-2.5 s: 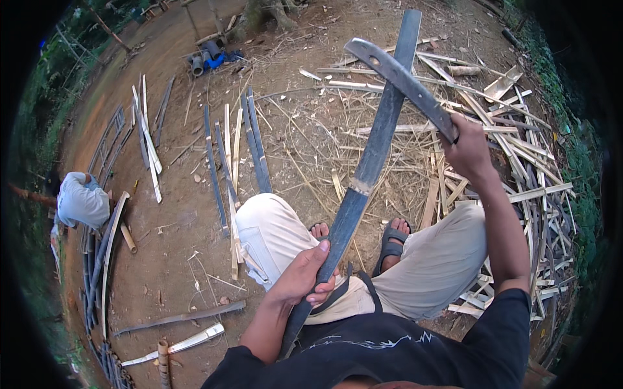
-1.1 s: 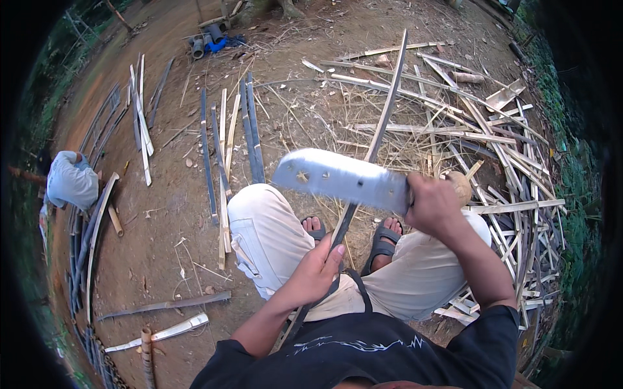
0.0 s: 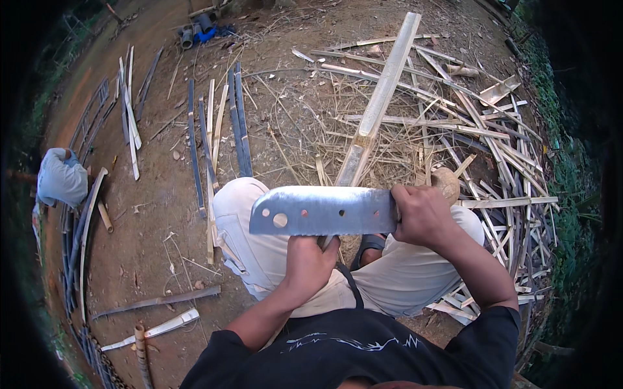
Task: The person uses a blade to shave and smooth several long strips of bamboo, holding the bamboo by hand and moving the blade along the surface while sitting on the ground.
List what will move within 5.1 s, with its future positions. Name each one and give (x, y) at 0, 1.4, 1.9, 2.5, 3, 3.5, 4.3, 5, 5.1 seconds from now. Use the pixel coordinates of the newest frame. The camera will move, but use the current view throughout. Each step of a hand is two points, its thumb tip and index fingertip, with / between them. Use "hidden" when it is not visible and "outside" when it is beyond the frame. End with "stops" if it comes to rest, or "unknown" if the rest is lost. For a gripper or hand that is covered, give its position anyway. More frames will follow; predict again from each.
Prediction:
cleaver with wooden handle: (346, 211) (365, 179) (412, 106) (448, 79) (441, 78) (466, 71) (331, 217) (330, 214) (330, 210)
bamboo strip with dark outer skin: (356, 160) (365, 149) (352, 179) (333, 169) (370, 165) (384, 168) (351, 158) (337, 167) (341, 165)
left hand: (336, 240)/(325, 216) (335, 240)/(321, 215) (317, 273)/(307, 246) (328, 215)/(316, 189) (332, 218)/(325, 200) (307, 285)/(313, 293) (354, 244)/(354, 231) (326, 222)/(330, 227) (332, 222)/(335, 229)
right hand: (399, 211)/(404, 202) (413, 195)/(419, 186) (450, 137)/(455, 128) (425, 90)/(424, 108) (409, 80)/(417, 90) (452, 58)/(449, 64) (380, 235)/(386, 220) (370, 232)/(380, 221) (375, 232)/(382, 218)

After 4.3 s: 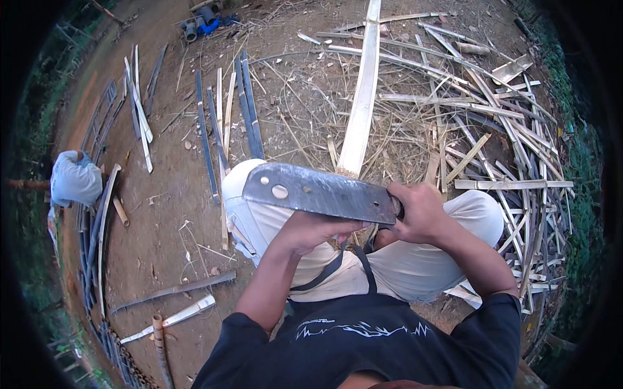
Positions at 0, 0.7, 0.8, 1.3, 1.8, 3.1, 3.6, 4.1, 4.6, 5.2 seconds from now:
cleaver with wooden handle: (341, 197) (340, 195) (341, 190) (338, 203) (343, 184) (328, 196) (324, 219) (337, 206) (334, 206) (375, 120)
bamboo strip with dark outer skin: (357, 136) (344, 146) (348, 143) (349, 150) (350, 143) (335, 144) (341, 156) (341, 159) (338, 155) (343, 152)
left hand: (364, 224)/(364, 211) (335, 202)/(339, 207) (341, 202)/(345, 209) (344, 218)/(351, 214) (344, 210)/(351, 203) (315, 212)/(327, 215) (322, 215)/(334, 223) (324, 223)/(336, 238) (316, 231)/(330, 247) (312, 246)/(324, 263)
right hand: (391, 216)/(397, 200) (381, 213)/(392, 201) (386, 212)/(394, 198) (385, 210)/(391, 201) (379, 205)/(386, 194) (375, 207)/(382, 196) (378, 221)/(380, 207) (386, 209)/(388, 197) (383, 208)/(387, 195) (402, 129)/(410, 130)

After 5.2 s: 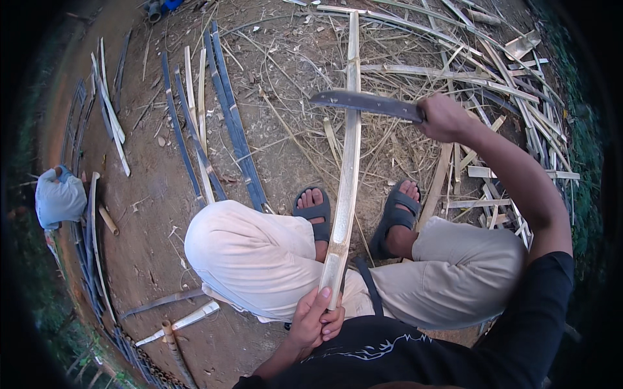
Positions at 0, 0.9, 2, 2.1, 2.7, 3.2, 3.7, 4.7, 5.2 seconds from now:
cleaver with wooden handle: (385, 106) (371, 167) (376, 111) (363, 148) (349, 189) (375, 91) (356, 136) (355, 248) (355, 262)
bamboo strip with dark outer skin: (350, 160) (352, 140) (354, 147) (352, 146) (349, 149) (348, 144) (348, 152) (357, 164) (366, 168)
left hand: (322, 287)/(338, 304) (333, 272)/(343, 290) (329, 284)/(341, 299) (328, 286)/(339, 302) (323, 284)/(332, 299) (326, 286)/(331, 300) (329, 271)/(341, 278) (347, 276)/(351, 277) (360, 275)/(362, 283)
right hand: (421, 121)/(429, 120) (416, 175)/(418, 162) (413, 117)/(416, 114) (405, 149)/(407, 139) (394, 181)/(392, 166) (408, 94)/(409, 92) (390, 147)/(395, 142) (406, 243)/(406, 225) (408, 245)/(410, 228)

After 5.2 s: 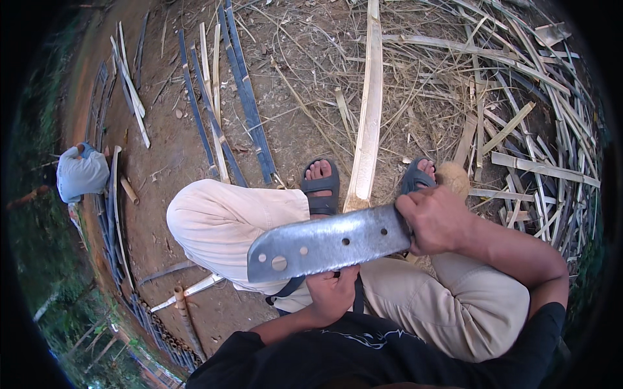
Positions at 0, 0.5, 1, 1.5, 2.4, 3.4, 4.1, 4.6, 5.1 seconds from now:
cleaver with wooden handle: (349, 239) (379, 144) (362, 149) (387, 69) (373, 60) (388, 91) (508, 160) (497, 67) (401, 135)
bamboo strip with dark outer skin: (368, 136) (367, 123) (359, 117) (362, 102) (359, 102) (362, 101) (194, 105) (171, 115) (196, 111)
left hand: (349, 254)/(353, 264) (347, 248)/(355, 247) (341, 250)/(351, 252) (337, 253)/(345, 257) (330, 264)/(336, 274) (322, 259)/(331, 270) (249, 265)/(266, 268) (208, 202)/(217, 209) (232, 171)/(231, 183)
right hand: (409, 229)/(414, 209) (427, 164)/(432, 154) (411, 135)/(418, 131) (425, 80)/(430, 82) (408, 74)/(414, 75) (420, 99)/(427, 96) (527, 176)/(536, 180) (497, 95)/(499, 110) (413, 180)/(416, 188)

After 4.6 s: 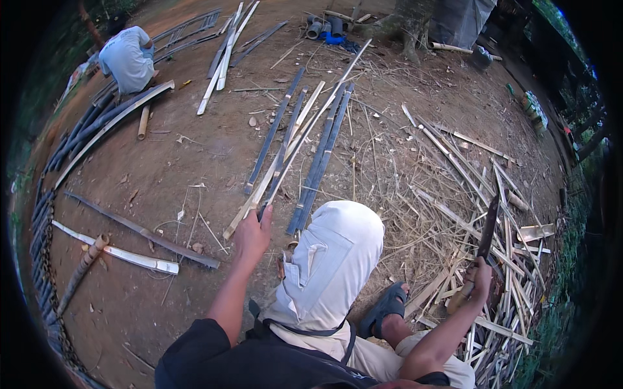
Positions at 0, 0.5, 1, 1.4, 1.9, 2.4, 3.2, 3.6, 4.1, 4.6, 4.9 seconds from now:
cleaver with wooden handle: (486, 241) (424, 254) (534, 320) (417, 351) (397, 347) (396, 352) stops
bamboo strip with dark outer skin: (310, 131) (288, 139) (314, 136) hidden hidden hidden hidden hidden hidden hidden hidden
pale speckled bamboo strip: hidden hidden hidden hidden hidden hidden outside outside (518, 350) (514, 375) (504, 375)
left hand: (270, 209)/(259, 219) (269, 201)/(257, 209) (300, 186)/(305, 199) (452, 168)/(440, 178) (439, 232)/(440, 222) (419, 226)/(416, 214) outside/(449, 375) (440, 373)/(446, 367) (406, 261)/(412, 245) (524, 326)/(517, 311) unknown
right hand: (477, 257)/(474, 265) (416, 282)/(413, 289) (516, 351)/(516, 357) (392, 359)/(388, 365) (392, 349)/(388, 354) (411, 358)/(409, 363) (456, 299)/(455, 299) (483, 371)/(487, 375) (476, 368)/(468, 377) outside outside

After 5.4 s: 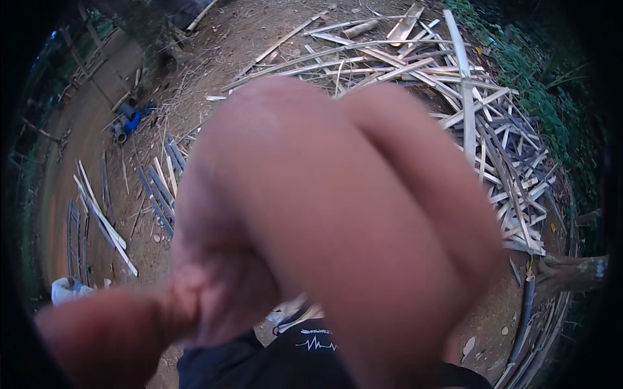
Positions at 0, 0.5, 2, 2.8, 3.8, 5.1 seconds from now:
cleaver with wooden handle: (409, 238) (409, 238) hidden (476, 153) (270, 191) (280, 198)
pale speckled bamboo strip: (467, 107) (234, 143) (190, 133) (199, 144) (200, 255) (200, 256)
left hand: (129, 305)/(389, 302) (241, 224)/(205, 209) unknown
right hand: (461, 247)/(445, 263) (251, 211)/(237, 248) (412, 264)/(417, 265) (464, 191)/(465, 193) (294, 226)/(300, 214) (311, 218)/(318, 211)

